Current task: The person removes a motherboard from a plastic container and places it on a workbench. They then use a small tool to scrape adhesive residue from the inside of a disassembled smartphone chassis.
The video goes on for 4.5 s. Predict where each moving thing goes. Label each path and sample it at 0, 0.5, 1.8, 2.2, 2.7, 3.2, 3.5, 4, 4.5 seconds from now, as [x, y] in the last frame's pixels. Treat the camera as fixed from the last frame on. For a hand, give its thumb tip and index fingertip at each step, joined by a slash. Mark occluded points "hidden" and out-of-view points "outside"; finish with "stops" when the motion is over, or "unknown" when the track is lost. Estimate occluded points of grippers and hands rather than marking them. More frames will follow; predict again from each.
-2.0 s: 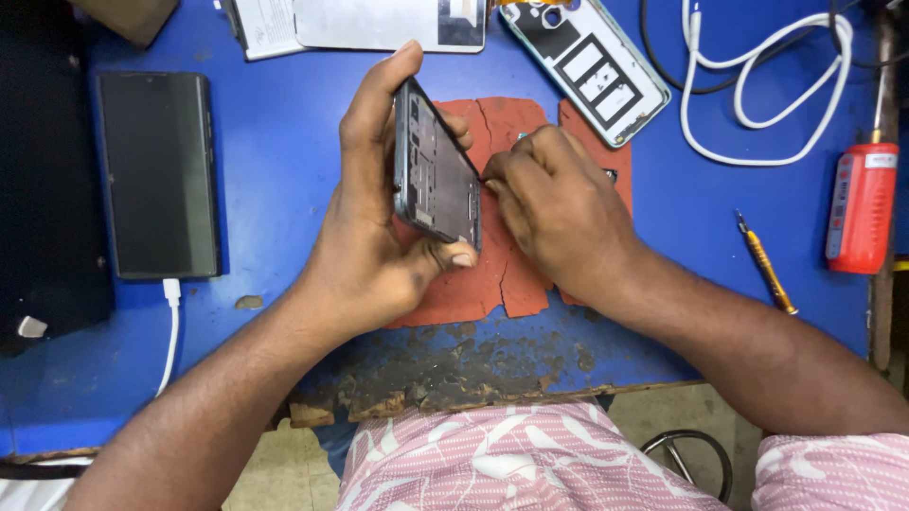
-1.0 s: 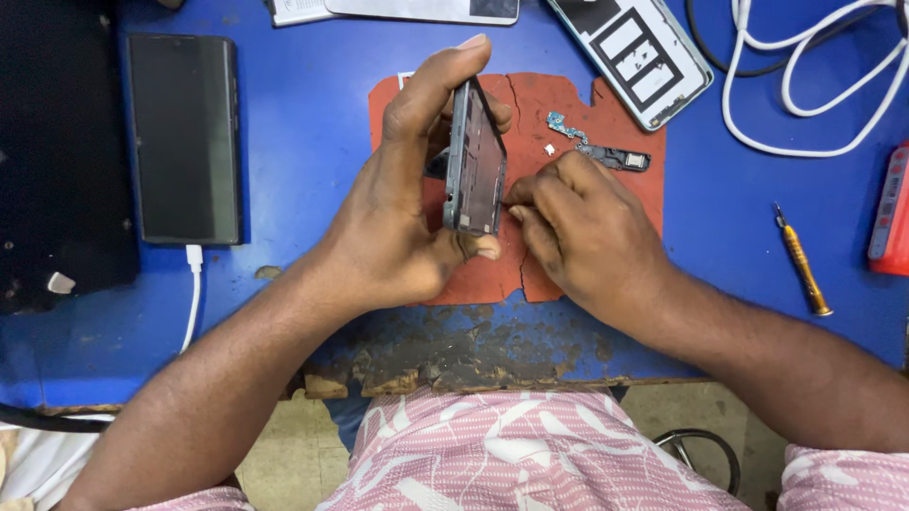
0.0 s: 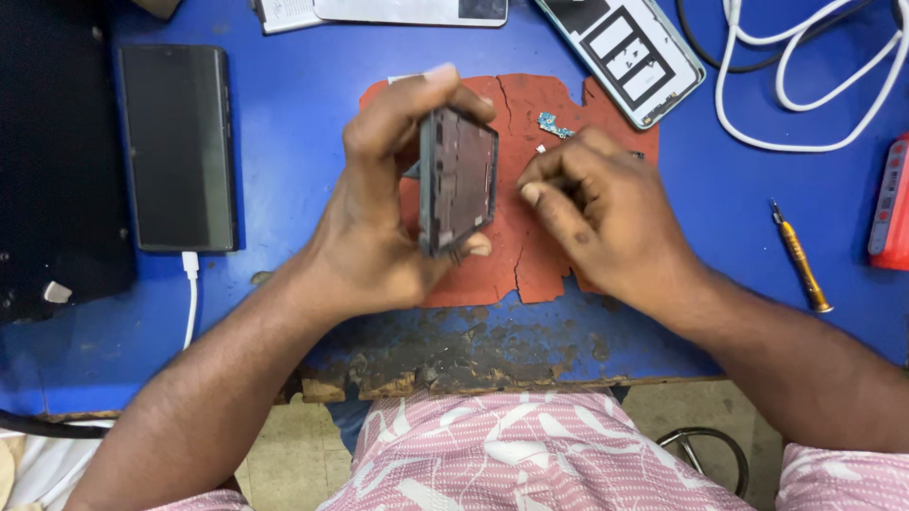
disassembled smartphone chassis: [459, 179] [456, 153] [468, 162] [463, 158] [458, 158] [459, 158] [467, 167] stops
small thin scraping tool: [500, 202] [508, 163] [506, 189] [509, 179] [514, 165] [507, 163] [505, 166] [503, 182] [503, 203]
left hand: [502, 242]/[440, 79] [513, 247]/[418, 46] [515, 244]/[445, 56] [509, 241]/[436, 54] [508, 241]/[426, 55] [508, 242]/[424, 62] [513, 250]/[438, 75] [509, 249]/[442, 84] [505, 248]/[441, 87]
right hand: [534, 191]/[537, 183] [524, 172]/[529, 156] [513, 203]/[520, 183] [522, 198]/[527, 184] [532, 181]/[521, 155] [515, 173]/[518, 155] [513, 179]/[513, 158] [513, 194]/[514, 174] [512, 216]/[513, 195]

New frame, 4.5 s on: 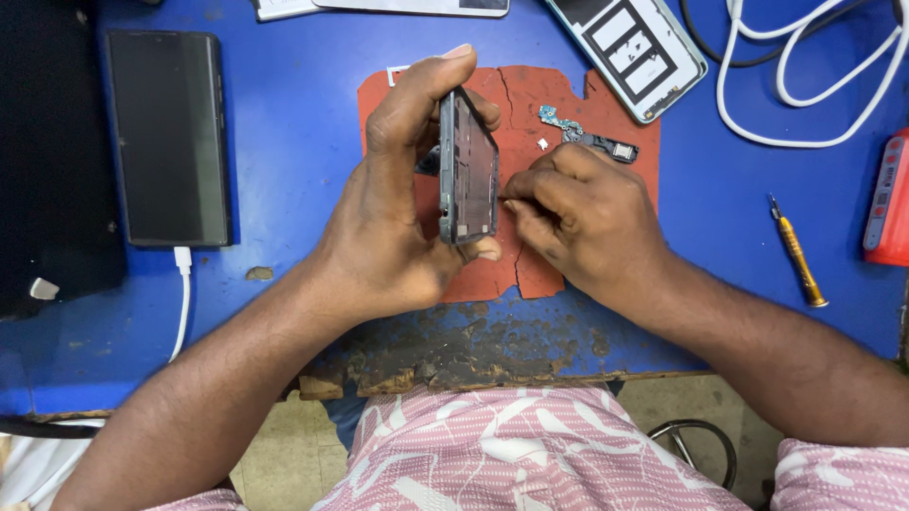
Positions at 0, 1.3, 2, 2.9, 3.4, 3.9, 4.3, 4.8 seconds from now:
disassembled smartphone chassis: [469, 169] [475, 192] [477, 226] [465, 255] [471, 254] [474, 252] [478, 252] [481, 249]
small thin scraping tool: [504, 199] [504, 222] hidden [567, 206] [521, 197] [516, 199] stops
left hand: [507, 246]/[444, 80] [510, 243]/[467, 97] [498, 281]/[474, 202] [488, 345]/[439, 312] [494, 344]/[436, 317] [495, 343]/[450, 318] [495, 343]/[461, 323] [493, 339]/[470, 322]
right hand: [513, 212]/[515, 190] [515, 235]/[517, 221] [577, 156]/[571, 137] [586, 199]/[571, 188] [526, 207]/[529, 183] stops

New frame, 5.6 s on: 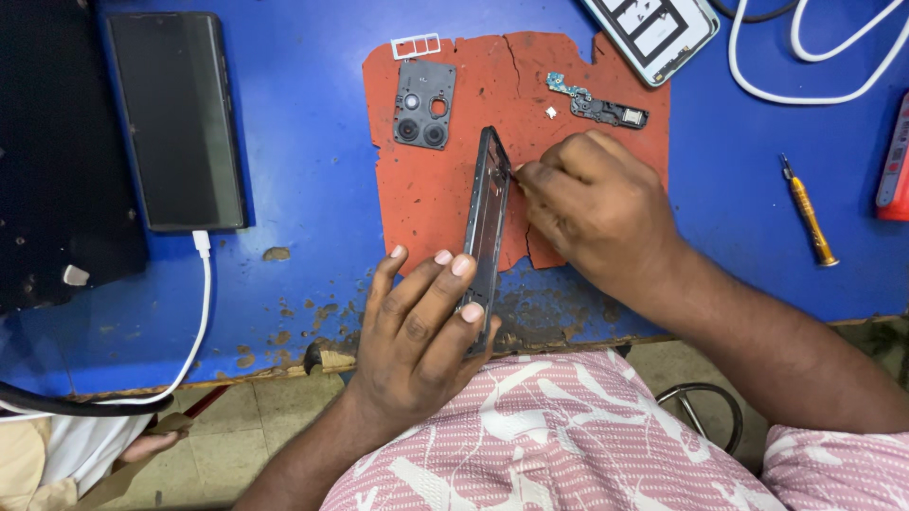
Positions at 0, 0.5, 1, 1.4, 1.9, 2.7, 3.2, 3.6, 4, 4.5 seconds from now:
small thin scraping tool: [514, 175] [513, 181] [538, 180] [541, 184] [539, 203] [528, 257] [514, 310] [507, 342] [529, 322] [531, 175]
right hand: [526, 197]/[524, 174] [521, 195]/[521, 174] [527, 183]/[530, 166] [528, 188]/[530, 166] [526, 207]/[528, 188] [513, 260]/[514, 241] [506, 319]/[507, 298] [499, 348]/[496, 326] [516, 322]/[512, 308] [524, 177]/[523, 159]

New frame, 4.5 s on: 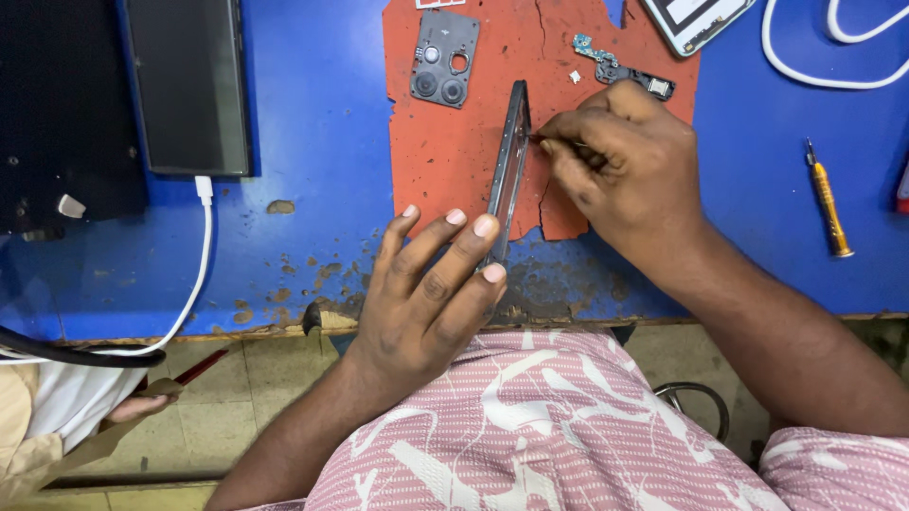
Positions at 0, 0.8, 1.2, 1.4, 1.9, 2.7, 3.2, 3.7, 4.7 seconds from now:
disassembled smartphone chassis: [508, 185] [512, 179] [510, 184] [513, 184] [513, 178] [509, 182] [497, 114] [508, 117] [519, 116]
small thin scraping tool: [558, 143] [556, 146] [544, 177] [546, 211] [534, 285] hidden hidden [547, 190] [534, 219]
left hand: [497, 285]/[490, 273] [500, 289]/[502, 272] [509, 295]/[503, 280] [507, 295]/[502, 279] [504, 297]/[505, 274] [506, 301]/[507, 278] [497, 253]/[506, 227] [497, 233]/[523, 169] [486, 220]/[533, 171]
right hand: [550, 145]/[552, 126] [553, 150]/[554, 133] [538, 176]/[537, 159] [535, 211]/[534, 193] [512, 283]/[518, 261] [506, 323]/[508, 299] [579, 203]/[572, 186] [567, 192]/[558, 173] [533, 221]/[535, 196]

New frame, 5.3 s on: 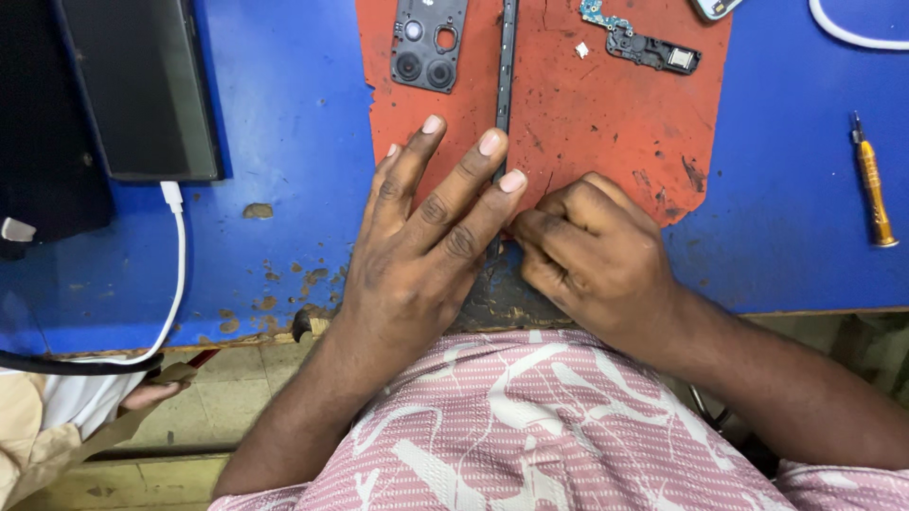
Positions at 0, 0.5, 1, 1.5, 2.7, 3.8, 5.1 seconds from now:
disassembled smartphone chassis: [503, 114] [501, 115] [502, 112] [503, 113] [499, 114] [530, 168] [541, 199]
small thin scraping tool: [516, 238] [517, 229] [517, 219] [515, 222] [530, 240] [666, 170] hidden
left hand: [481, 231]/[518, 180] [478, 233]/[515, 180] [481, 233]/[515, 180] [482, 236]/[514, 182] [474, 238]/[503, 180] [445, 141]/[484, 102] [504, 163]/[495, 146]
right hand: [523, 250]/[519, 219] [524, 237]/[520, 209] [525, 230]/[522, 204] [525, 233]/[521, 207] [522, 246]/[519, 228] [675, 181]/[671, 155] [536, 194]/[538, 148]

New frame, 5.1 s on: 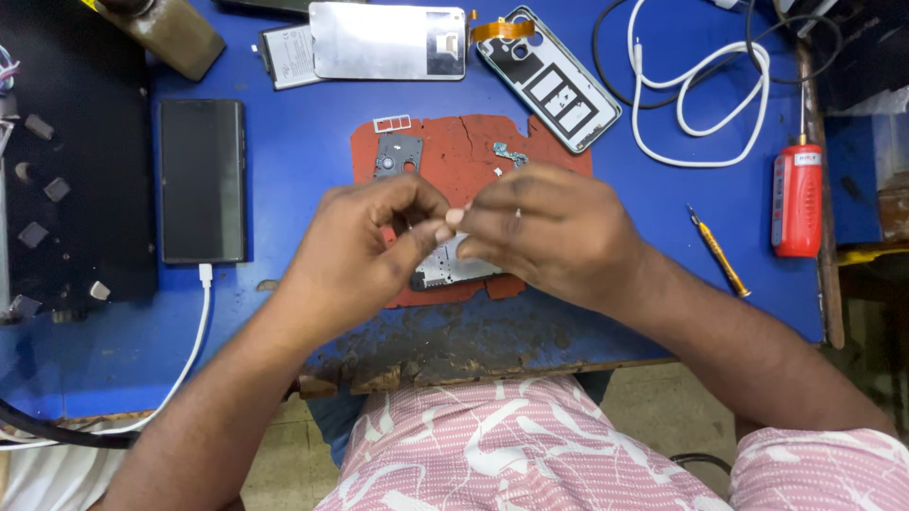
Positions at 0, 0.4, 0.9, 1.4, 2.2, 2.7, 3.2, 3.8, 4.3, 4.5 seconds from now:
disassembled smartphone chassis: [469, 255] [469, 255] [465, 248] [484, 234] [493, 232] [489, 232] [485, 237] stops
small thin scraping tool: hidden [473, 212] [470, 252] [464, 258] [451, 278] [462, 267] [475, 258] [454, 271] [450, 283] [448, 285]
left hand: [448, 232]/[441, 222] [437, 219]/[427, 209] [423, 322]/[404, 224] [433, 295]/[411, 205] [432, 293]/[420, 202] [421, 251]/[415, 209] [417, 248]/[420, 209] [418, 248]/[423, 210] stops
right hand: [468, 246]/[463, 215] [485, 215]/[474, 189] [465, 256]/[456, 238] [450, 261]/[449, 245] [451, 277]/[448, 267] [452, 270]/[451, 253] [463, 262]/[467, 251] [459, 270]/[447, 256] [454, 287]/[443, 272] [452, 284]/[445, 272]

